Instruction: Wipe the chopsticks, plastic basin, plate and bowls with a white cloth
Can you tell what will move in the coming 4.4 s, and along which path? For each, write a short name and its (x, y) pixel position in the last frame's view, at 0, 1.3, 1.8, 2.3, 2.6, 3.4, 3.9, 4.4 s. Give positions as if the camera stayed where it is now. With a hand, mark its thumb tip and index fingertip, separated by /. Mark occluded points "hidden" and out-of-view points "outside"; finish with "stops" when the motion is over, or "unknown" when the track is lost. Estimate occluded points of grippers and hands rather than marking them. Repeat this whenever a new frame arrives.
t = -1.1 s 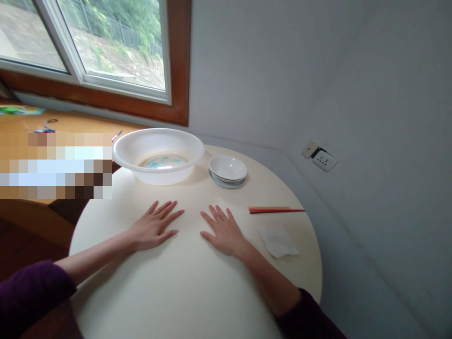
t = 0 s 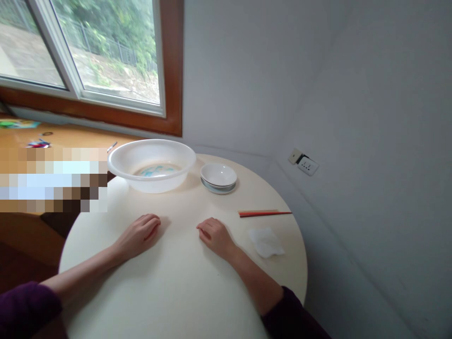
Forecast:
left hand: (157, 227)/(160, 230) (151, 226)/(159, 226) (154, 226)/(161, 226) (153, 228)/(159, 227) (152, 228)/(157, 228) (155, 227)/(158, 229) (165, 228)/(169, 228) (194, 198)/(195, 200)
right hand: (201, 231)/(196, 231) (205, 229)/(198, 230) (209, 228)/(199, 229) (203, 226)/(198, 227) (204, 226)/(199, 227) (211, 228)/(200, 229) (206, 223)/(201, 225) (211, 219)/(206, 224)

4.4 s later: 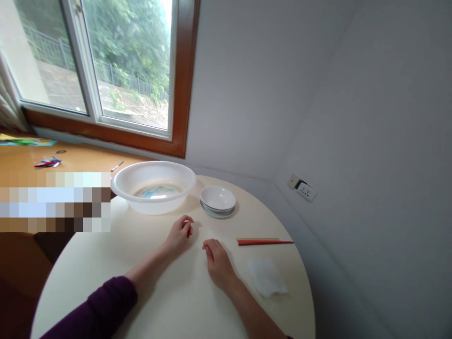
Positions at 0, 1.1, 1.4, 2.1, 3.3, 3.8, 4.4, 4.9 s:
right hand: (208, 246)/(202, 252) (217, 238)/(207, 235) (219, 215)/(210, 209) (239, 198)/(233, 193) (235, 201)/(233, 197) (238, 203)/(233, 200) (238, 209)/(237, 201) unknown

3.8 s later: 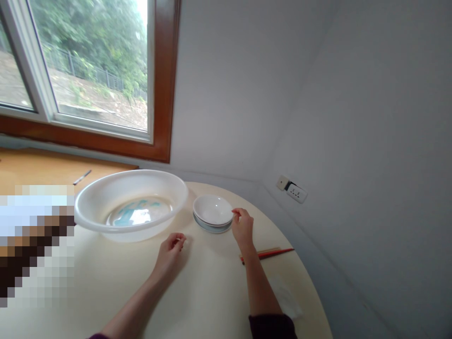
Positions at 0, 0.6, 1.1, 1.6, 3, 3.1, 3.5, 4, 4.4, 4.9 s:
stack of small white bowls: (213, 211) (213, 211) (213, 211) (213, 210) (213, 210) (214, 210) (238, 199) (251, 209) (251, 212) (252, 214)

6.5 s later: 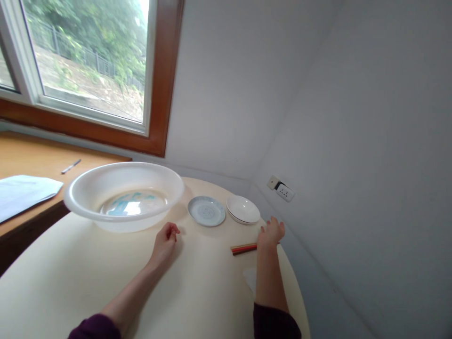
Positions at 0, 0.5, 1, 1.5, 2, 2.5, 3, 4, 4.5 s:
bunch of red and tan chopsticks: (253, 247) (253, 247) (256, 246) (253, 245) (215, 251) (207, 245) stops
left hand: (175, 233)/(177, 233) (175, 233)/(178, 232) (175, 231)/(178, 231) (175, 231)/(178, 231) (178, 231)/(179, 231) (190, 244)/(191, 239) (189, 247)/(192, 243) stops
right hand: (273, 211)/(276, 207) (248, 237)/(244, 228) (256, 253)/(255, 238) (248, 248)/(250, 242) (212, 256)/(212, 247) (198, 247)/(200, 241) stops

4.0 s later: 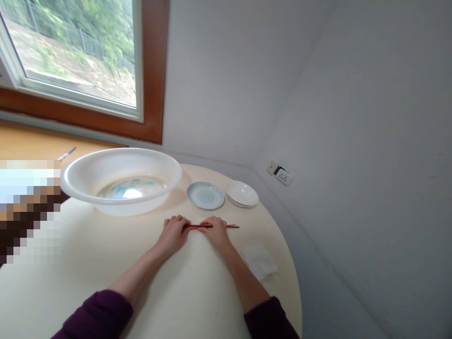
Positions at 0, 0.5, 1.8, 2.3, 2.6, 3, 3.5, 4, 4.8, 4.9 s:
bunch of red and tan chopsticks: (208, 226) (208, 226) (205, 226) (205, 226) (205, 226) (204, 226) (205, 227) (205, 224) (207, 204) (210, 207)
right hand: (199, 227)/(199, 226) (200, 227)/(199, 227) (200, 228)/(200, 227) (199, 228)/(200, 227) (199, 228)/(199, 227) (199, 229)/(200, 227) (199, 228)/(200, 227) (200, 227)/(202, 226) (202, 218)/(205, 214) (200, 217)/(204, 210)

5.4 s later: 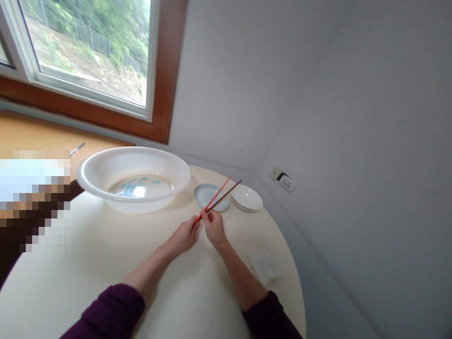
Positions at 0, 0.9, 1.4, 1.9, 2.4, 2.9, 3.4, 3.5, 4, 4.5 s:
bunch of red and tan chopsticks: (213, 204) (214, 185) (209, 192) stops
white cloth: (264, 266) hidden hidden hidden hidden (258, 264) (261, 215) (261, 180) (160, 183) (160, 183)
left hand: (200, 225)/(200, 228) (200, 219)/(200, 214) (199, 219)/(200, 213) (199, 219)/(200, 213) (197, 218)/(198, 217) (194, 221)/(194, 225) (183, 248)/(180, 253) (177, 253)/(173, 259) (155, 257)/(158, 261) (163, 253)/(167, 258)
right hand: (202, 211)/(200, 216) (213, 188)/(214, 189) (208, 194)/(211, 196) (208, 194)/(211, 198) (219, 193)/(219, 198) (257, 257)/(256, 251) (265, 216)/(264, 218) (264, 176)/(261, 175) (201, 192)/(197, 190) (256, 233)/(251, 234)

